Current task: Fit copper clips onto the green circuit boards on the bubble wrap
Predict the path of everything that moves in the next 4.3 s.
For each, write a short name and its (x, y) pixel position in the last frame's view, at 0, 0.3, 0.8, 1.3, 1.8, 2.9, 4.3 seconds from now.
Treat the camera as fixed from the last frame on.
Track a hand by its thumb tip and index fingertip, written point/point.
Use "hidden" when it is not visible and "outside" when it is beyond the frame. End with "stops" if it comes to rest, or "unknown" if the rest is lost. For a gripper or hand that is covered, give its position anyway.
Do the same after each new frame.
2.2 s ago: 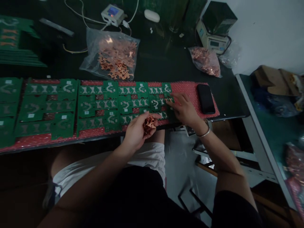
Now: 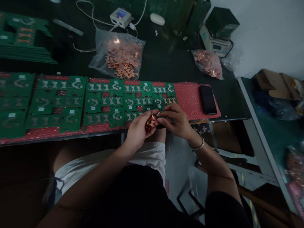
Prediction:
handful of copper clips: (151, 124) (153, 129) (155, 133) (153, 133) (139, 130) (136, 131) (126, 127)
copper clip: hidden hidden (161, 120) (159, 122) (148, 100) stops
copper clip: hidden hidden hidden hidden hidden (140, 120) (136, 102)
left hand: (152, 111)/(158, 112) (155, 114)/(159, 118) (161, 121)/(161, 129) (162, 120)/(159, 128) (142, 116)/(149, 118) (141, 117)/(143, 124) (123, 111)/(134, 113)
right hand: (159, 119)/(157, 115) (158, 122)/(155, 120) (166, 123)/(161, 122) (162, 127)/(159, 126) (150, 103)/(146, 103) (147, 118)/(141, 119) (137, 117)/(133, 114)

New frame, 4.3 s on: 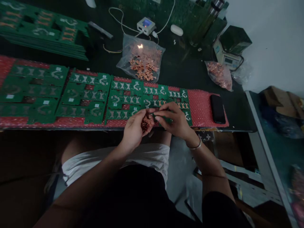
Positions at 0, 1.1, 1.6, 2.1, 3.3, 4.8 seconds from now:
handful of copper clips: (147, 124) (149, 130) (142, 125) (139, 125) (115, 133) (122, 133)
copper clip: hidden (155, 116) (156, 104) (154, 102) hidden (148, 105)
copper clip: hidden hidden hidden (143, 111) (132, 100) (129, 102)
left hand: (147, 110)/(154, 112) (158, 116)/(157, 120) (149, 112)/(151, 117) (145, 112)/(148, 116) (116, 116)/(128, 115) (124, 117)/(131, 118)
right hand: (157, 117)/(154, 113) (157, 121)/(154, 119) (157, 109)/(154, 108) (156, 105)/(151, 105) (135, 103)/(132, 105) (129, 134)/(122, 129)

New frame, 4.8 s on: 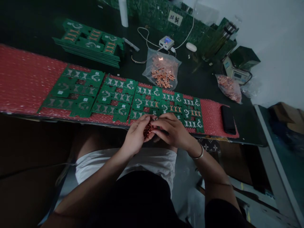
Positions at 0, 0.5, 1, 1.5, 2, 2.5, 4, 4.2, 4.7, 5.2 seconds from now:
handful of copper clips: (148, 130) (139, 129) (135, 125) (136, 129) (135, 129) (132, 129) hidden hidden (173, 130) (178, 127)
copper clip: hidden hidden hidden hidden (143, 115) (146, 104) stops
copper clip: hidden hidden hidden hidden hidden hidden (150, 127) (160, 125) (197, 102) (193, 101)
left hand: (152, 116)/(155, 118) (144, 115)/(149, 119) (137, 111)/(144, 114) (134, 109)/(145, 114) (143, 116)/(143, 121) (136, 115)/(143, 116) (151, 127)/(151, 135) (161, 126)/(160, 135) (180, 120)/(183, 123) (185, 117)/(187, 119)
right hand: (154, 132)/(150, 126) (152, 105)/(149, 106) (152, 107)/(148, 106) (139, 122)/(138, 122) (147, 118)/(144, 116) (147, 106)/(144, 106) (152, 124)/(150, 123) (162, 130)/(160, 128) (196, 105)/(193, 104) (194, 103)/(190, 103)

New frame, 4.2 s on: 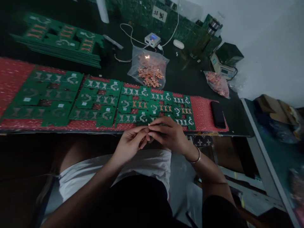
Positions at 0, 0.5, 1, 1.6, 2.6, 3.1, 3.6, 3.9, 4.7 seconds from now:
handful of copper clips: hidden (163, 131) (168, 128) (165, 124) (166, 126) (167, 130) hidden hidden (166, 125)
copper clip: (149, 128) (186, 100) (183, 99) stops
copper clip: hidden hidden hidden hidden hidden hidden (176, 117) (177, 114) (180, 99)
left hand: (149, 129)/(150, 138) (169, 120)/(173, 123) (174, 116)/(177, 118) (170, 112)/(174, 115) (166, 105)/(171, 109) (168, 110)/(174, 118) (175, 118)/(173, 128) (175, 115)/(174, 126) (171, 110)/(174, 114)
right hand: (151, 133)/(148, 131) (186, 103)/(183, 102) (184, 101)/(180, 101) (185, 103)/(180, 102) (179, 119)/(174, 114) (171, 121)/(169, 119) (178, 124)/(175, 121) (179, 114)/(177, 113) (181, 102)/(176, 101)

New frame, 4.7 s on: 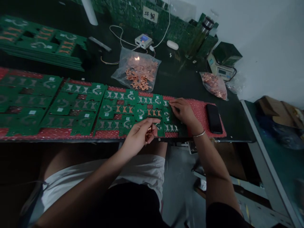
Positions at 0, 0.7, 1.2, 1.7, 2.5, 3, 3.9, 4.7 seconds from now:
handful of copper clips: (149, 134) (146, 136) (147, 136) (147, 136) (143, 134) (146, 146) hidden (159, 146)
copper clip: hidden hidden (155, 125) (166, 104) stops
copper clip: hidden hidden hidden hidden hidden (156, 133) (179, 134) (177, 128)
left hand: (154, 117)/(160, 121) (146, 116)/(155, 123) (157, 124)/(156, 131) (154, 121)/(158, 121) (143, 116)/(153, 118) (157, 132)/(157, 136) (171, 140)/(172, 143) (163, 132)/(170, 137)
right hand: (172, 106)/(167, 106) (151, 129)/(150, 128) (158, 130)/(155, 127) (167, 105)/(164, 105) (150, 133)/(148, 128) (160, 136)/(155, 135) (179, 139)/(177, 135) (179, 133)/(175, 129)

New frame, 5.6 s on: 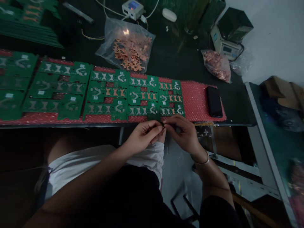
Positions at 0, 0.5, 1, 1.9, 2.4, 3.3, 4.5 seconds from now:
handful of copper clips: hidden hidden hidden (149, 130) hidden hidden (113, 142)
copper clip: (163, 125) (163, 120) (168, 111) hidden hidden hidden hidden
copper clip: hidden hidden hidden hidden (157, 121) (162, 112) hidden
left hand: (164, 126)/(162, 135) (162, 122)/(163, 128) (157, 117)/(162, 123) (152, 114)/(157, 121) (160, 122)/(157, 127) (156, 119)/(158, 121) (120, 129)/(124, 128)
right hand: (166, 126)/(164, 125) (168, 125)/(164, 122) (171, 115)/(166, 113) (157, 125)/(156, 124) (159, 130)/(156, 126) (166, 117)/(159, 113) (124, 106)/(121, 106)

